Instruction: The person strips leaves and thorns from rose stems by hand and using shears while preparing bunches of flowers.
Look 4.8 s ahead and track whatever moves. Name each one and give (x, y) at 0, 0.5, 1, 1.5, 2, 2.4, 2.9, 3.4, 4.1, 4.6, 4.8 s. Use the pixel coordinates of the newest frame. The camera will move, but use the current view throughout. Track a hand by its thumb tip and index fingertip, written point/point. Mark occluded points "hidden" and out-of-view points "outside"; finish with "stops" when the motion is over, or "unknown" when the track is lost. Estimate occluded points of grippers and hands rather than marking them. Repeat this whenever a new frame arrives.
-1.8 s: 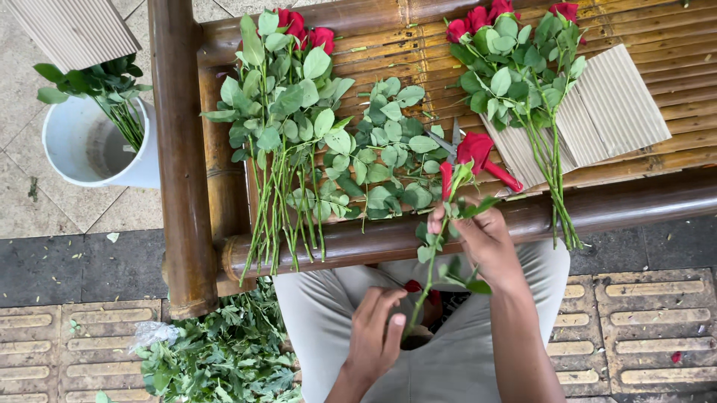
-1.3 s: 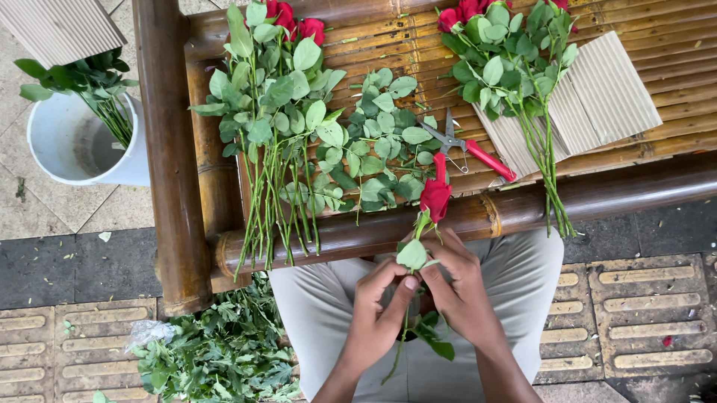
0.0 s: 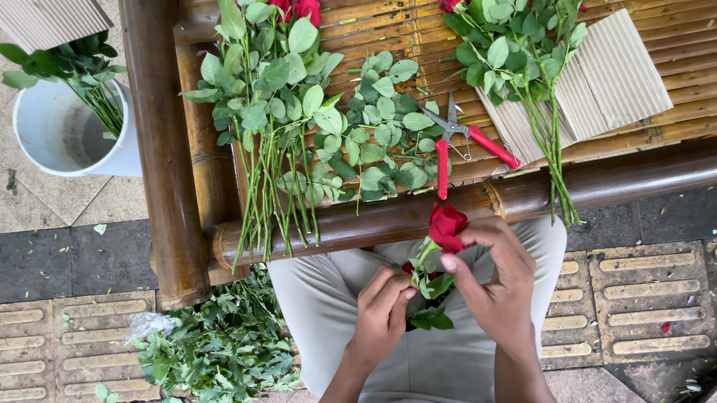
red rose with leafy stem: (419, 273) (407, 273) (377, 290) (386, 292) (371, 283) (214, 100) (234, 102) stops
red rose petal: (451, 241) (518, 237) (469, 204) hidden hidden hidden hidden hidden hidden hidden hidden
red rose petal: hidden hidden hidden (425, 248) (464, 228) (403, 258) hidden hidden hidden hidden hidden
left hand: (407, 289)/(413, 291) (393, 281)/(404, 289) (387, 307)/(372, 310) (394, 301)/(389, 314) (368, 288)/(377, 303) (203, 105)/(230, 112) (267, 130)/(246, 113) (386, 182)/(384, 175) (375, 183)/(372, 178) stops
right hand: (444, 255)/(457, 240) (502, 239)/(499, 236) (459, 217)/(471, 186) (416, 256)/(423, 239) (453, 231)/(448, 222) (420, 267)/(408, 247) (531, 230)/(518, 212) (529, 143)/(545, 135) (562, 122)/(566, 112) (559, 116)/(553, 110) (559, 120)/(550, 114)

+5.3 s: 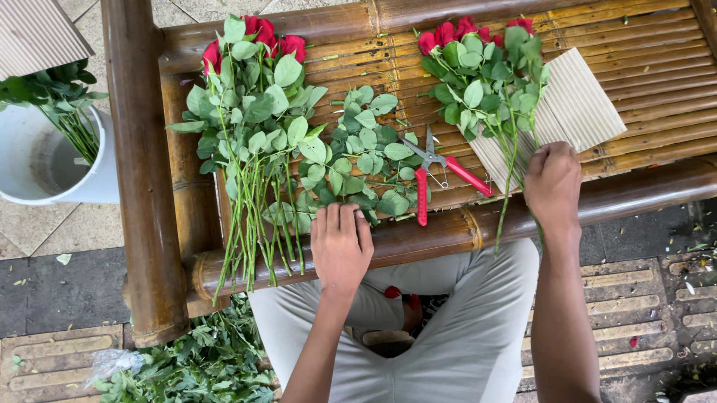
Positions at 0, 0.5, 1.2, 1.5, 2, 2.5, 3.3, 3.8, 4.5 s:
red rose with leafy stem: (531, 118) (571, 83) (413, 119) (322, 183) (256, 203) (266, 239) (250, 229) (240, 222) (255, 219)
red-handled shears: (434, 165) (434, 165) (434, 165) (434, 165) (434, 165) (434, 165) (423, 170) (469, 209) (402, 256)
left hand: (356, 214)/(355, 213) (354, 213)/(354, 213) (356, 211)/(363, 203) (380, 218)/(392, 210) (318, 214)/(332, 216) (358, 210)/(371, 209) (355, 206)/(367, 205) (352, 206)/(357, 204) (359, 214)/(362, 214)
right hand: (545, 159)/(537, 162) (562, 151)/(553, 143) (476, 196)/(449, 196) (401, 236)/(375, 231) (417, 228)/(407, 244) (427, 190)/(451, 169) (430, 210)/(452, 169) (453, 228)/(444, 211) (409, 266)/(386, 255)

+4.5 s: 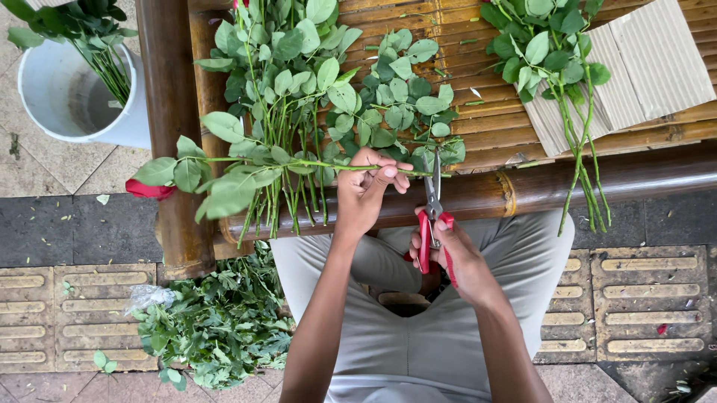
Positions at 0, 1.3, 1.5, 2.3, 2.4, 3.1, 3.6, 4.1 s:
red rose with leafy stem: (286, 165) (471, 88) (466, 84) (447, 69) (453, 70) (473, 84) (446, 69) (487, 64)
red-handled shears: (434, 215) (478, 209) (474, 203) (479, 194) (482, 192) (480, 193) (527, 200) (473, 192)
left hand: (394, 166)/(396, 166) (419, 218)/(425, 226) (414, 223)/(423, 232) (396, 200)/(409, 202) (400, 204)/(412, 204) (401, 216)/(409, 207) (391, 208)/(394, 200) (404, 210)/(411, 201)
right hand: (441, 225)/(416, 213) (463, 238)/(497, 185) (460, 224)/(495, 182) (473, 223)/(488, 178) (472, 219)/(487, 179) (460, 206)/(484, 177) (506, 213)/(510, 179) (455, 205)/(479, 175)

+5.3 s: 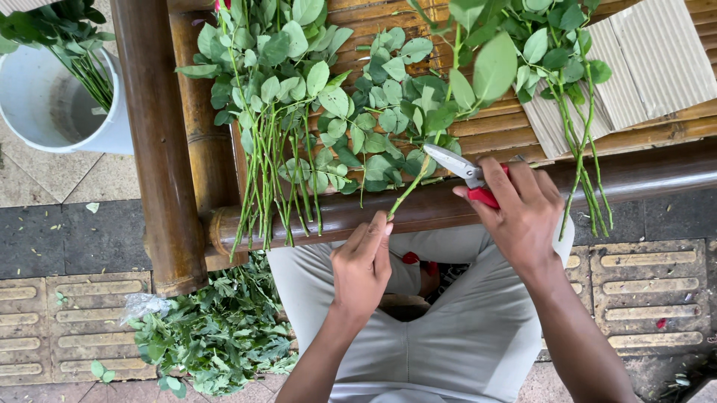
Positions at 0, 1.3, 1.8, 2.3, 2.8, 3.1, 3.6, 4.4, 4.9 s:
red rose with leafy stem: (455, 74) (403, 55) (419, 42) (414, 30) (457, 34) (466, 42) (480, 53) (485, 54) (478, 57)
red-handled shears: (478, 179) (425, 119) (429, 129) (461, 126) (489, 114) (460, 122) (474, 122) (482, 123) (483, 126)
left hand: (384, 229)/(389, 215) (370, 160)/(382, 177) (369, 162)/(381, 178) (377, 164)/(389, 169) (371, 146)/(374, 135) (376, 153)/(380, 145) (378, 156)/(387, 154) (375, 157)/(383, 161) (376, 161)/(382, 165)
right hand: (461, 185)/(481, 162) (418, 121)/(432, 103) (401, 144)/(429, 111) (431, 135)/(464, 105) (472, 114)/(478, 97) (450, 118)/(464, 100) (466, 120)/(486, 100) (455, 119)/(494, 107) (462, 113)/(492, 104)

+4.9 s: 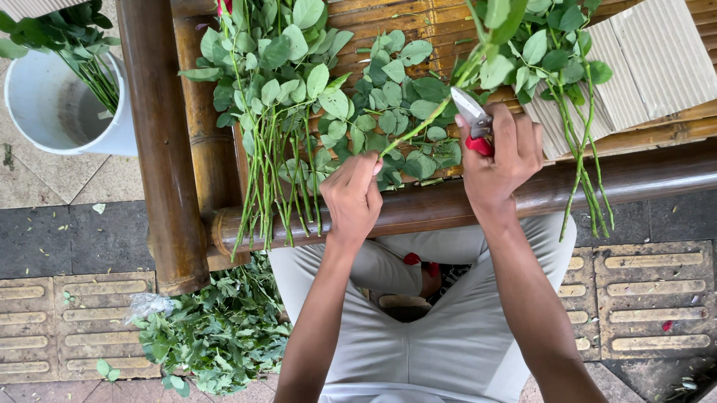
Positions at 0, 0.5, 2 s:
red rose with leafy stem: (475, 58) (473, 58) (413, 30)
red-handled shears: (481, 127) (474, 124) (490, 141)
left hand: (374, 162)/(381, 166) (376, 158)/(379, 159) (353, 144)/(368, 163)

